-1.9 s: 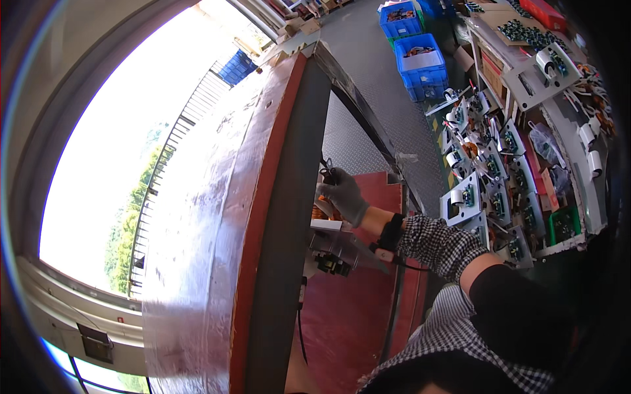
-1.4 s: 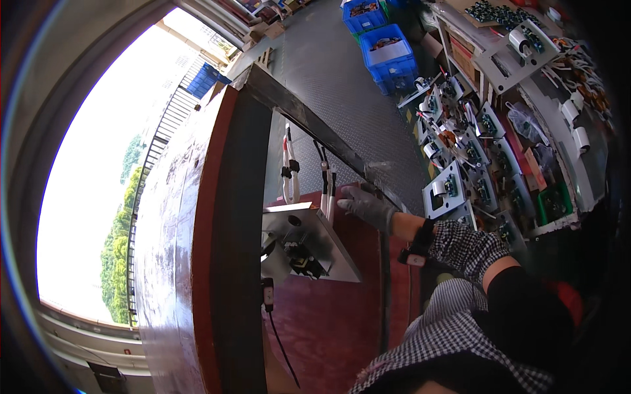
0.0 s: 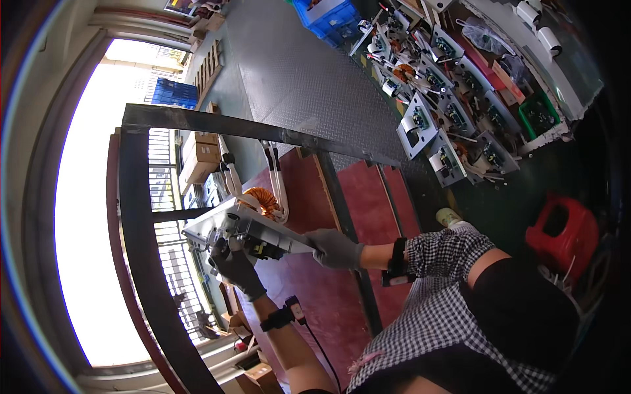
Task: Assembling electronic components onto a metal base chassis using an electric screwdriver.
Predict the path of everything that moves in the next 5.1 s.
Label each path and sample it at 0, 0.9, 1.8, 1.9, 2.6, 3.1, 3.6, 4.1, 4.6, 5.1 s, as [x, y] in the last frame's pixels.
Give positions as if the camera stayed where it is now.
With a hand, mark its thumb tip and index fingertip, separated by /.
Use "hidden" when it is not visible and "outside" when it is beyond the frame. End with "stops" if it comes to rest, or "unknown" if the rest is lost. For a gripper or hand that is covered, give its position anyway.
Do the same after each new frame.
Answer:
metal chassis plate with white capacitor: [446, 161] [446, 161] [446, 161] [446, 161] [446, 161] [446, 161] [442, 185] [461, 220] [573, 213] hidden
left hand: [233, 235]/[221, 237] [235, 235]/[223, 238] [241, 242]/[217, 242] [240, 243]/[216, 241] [311, 282]/[282, 273] [366, 261]/[330, 260] [375, 257]/[334, 254] [375, 249]/[337, 239] [482, 204]/[471, 189] unknown
right hand: [314, 252]/[299, 241] [296, 249]/[291, 217] [308, 242]/[299, 229] [309, 243]/[301, 230] [474, 208]/[475, 203] [451, 161]/[455, 155] [460, 185]/[459, 184] [491, 218]/[487, 214] unknown

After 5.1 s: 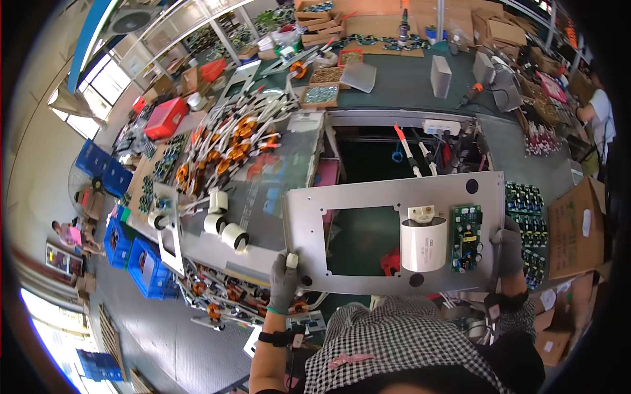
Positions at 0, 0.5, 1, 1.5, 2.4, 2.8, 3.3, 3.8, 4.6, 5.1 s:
metal chassis plate with white capacitor: [394, 234] [409, 100] [400, 55] [408, 60] [404, 77] [402, 84] [402, 78] stops
plain finned aluminium heat sink: [359, 76] [359, 76] [360, 72] [370, 69] [370, 69] [370, 69] [369, 77] [369, 82] [371, 75] [372, 70]
left hand: [293, 256]/[295, 255] [318, 118]/[327, 126] [353, 84]/[344, 83] [351, 78]/[352, 79] [349, 81]/[344, 81] [347, 83]/[342, 88] [353, 103]/[349, 100] [359, 109]/[356, 108] [315, 108]/[312, 107] [307, 80]/[304, 81]
right hand: [498, 240]/[488, 223] [485, 140]/[477, 124] [464, 77]/[463, 74] [461, 50]/[454, 50] [456, 80]/[456, 84] [452, 77]/[456, 85] [451, 76]/[454, 83] [452, 76]/[455, 84] [459, 78]/[458, 83] [484, 97]/[485, 101]

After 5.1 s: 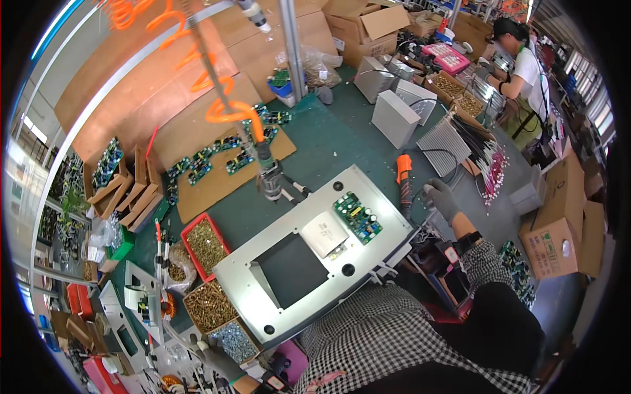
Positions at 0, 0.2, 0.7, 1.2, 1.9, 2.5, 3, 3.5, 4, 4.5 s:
heat sink with power modules and cable: [444, 148] [442, 148] [449, 133] [404, 313] [331, 325] [308, 270] [302, 274] stops
power screwdriver with orange coiled hose: [269, 172] [269, 172] [269, 172] [269, 172] [269, 172] [269, 172] [269, 172] [269, 172] [267, 171] [285, 128]
left hand: [199, 342]/[193, 335] [210, 355]/[198, 348] [268, 308]/[252, 294] [327, 327]/[349, 283] [332, 340]/[324, 334] [316, 283]/[310, 283] [338, 287]/[329, 281] [302, 313]/[312, 303] [287, 329]/[286, 321] [233, 333]/[227, 329]
right hand: [427, 185]/[425, 183] [454, 147]/[462, 139] [460, 144]/[464, 117] [449, 284]/[451, 300] [308, 278]/[286, 275] [290, 278]/[276, 276] [269, 205]/[260, 199] [369, 190]/[361, 168] [279, 193]/[253, 168] [312, 112]/[282, 78]

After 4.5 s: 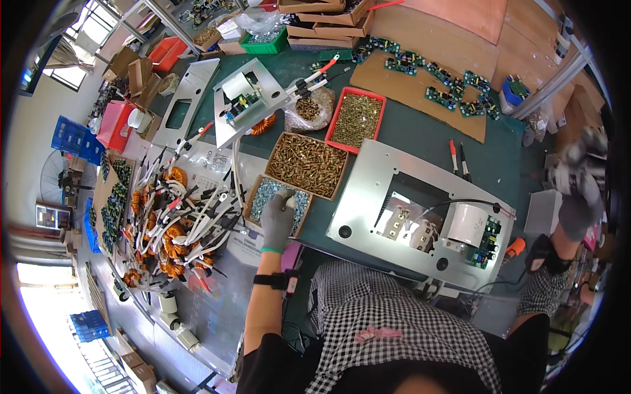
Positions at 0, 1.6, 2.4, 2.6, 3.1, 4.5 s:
metal chassis plate with capacitor and coil: [246, 101] [247, 102] [246, 90] [254, 89] stops
power screwdriver with orange coiled hose: [577, 169] [528, 281] [532, 255] [532, 262] [521, 211] [527, 228]
left hand: [292, 201]/[291, 193] [306, 118]/[307, 112] [262, 103]/[256, 106] [283, 94]/[276, 100] [309, 119]/[312, 115] [332, 74]/[318, 56]
right hand: [583, 180]/[582, 133] [481, 297]/[499, 264] [487, 272]/[503, 247] [490, 274]/[505, 253] [478, 236]/[493, 210] [491, 242]/[505, 225]

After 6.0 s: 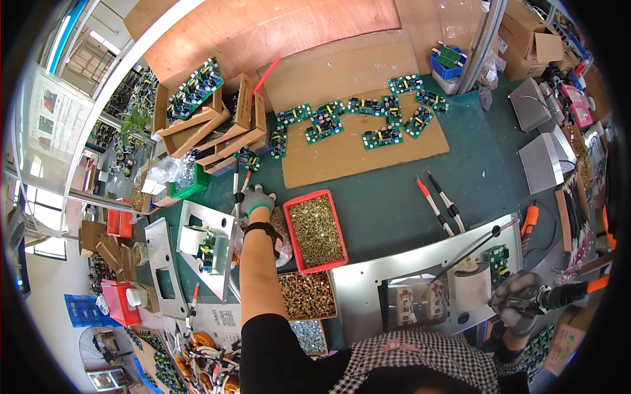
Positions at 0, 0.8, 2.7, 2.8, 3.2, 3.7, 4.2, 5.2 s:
heat sink with power modules and cable: [418, 301] [418, 301] [418, 301] [418, 301] [418, 301] [418, 301] [418, 301] [409, 276]
power screwdriver with orange coiled hose: [542, 297] [541, 295] [535, 351] [533, 352] [518, 362] outside [512, 387] [544, 312]
green circuit board: [248, 159] [276, 159] [379, 210] stops
small brass screw: hidden hidden hidden hidden hidden [349, 302] [409, 365] [465, 347]
left hand: [272, 194]/[258, 188] [285, 174]/[271, 162] [266, 240]/[266, 234] [265, 239]/[266, 234] [258, 238]/[258, 231] [340, 300]/[352, 284] [399, 340]/[409, 325] [403, 320]/[395, 317]
right hand: [500, 314]/[513, 288] [499, 311]/[513, 285] [493, 372]/[506, 339] [492, 373]/[505, 341] [470, 382]/[481, 356] outside/[487, 393] outside/[489, 380] [529, 326]/[536, 296]

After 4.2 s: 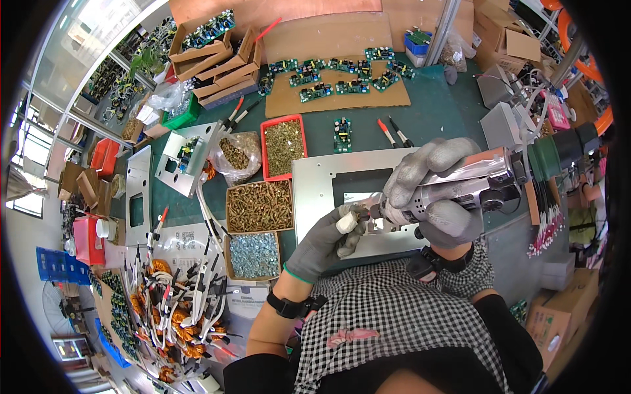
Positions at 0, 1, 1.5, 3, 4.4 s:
heat sink with power modules and cable: [361, 201] [370, 216] [366, 205] [363, 217] [364, 216]
power screwdriver with orange coiled hose: [483, 182] [493, 157] [500, 162] [451, 109] [443, 115]
small brass screw: [359, 216] [418, 203] [439, 212] [398, 153] hidden
left hand: [350, 217]/[361, 212] [361, 256]/[354, 253] [362, 241]/[352, 237] [366, 255]/[364, 251] [373, 253]/[367, 251]
right hand: [424, 213]/[440, 158] [484, 180]/[474, 136] [498, 179]/[485, 138] [424, 135]/[420, 102] [410, 140]/[408, 113]

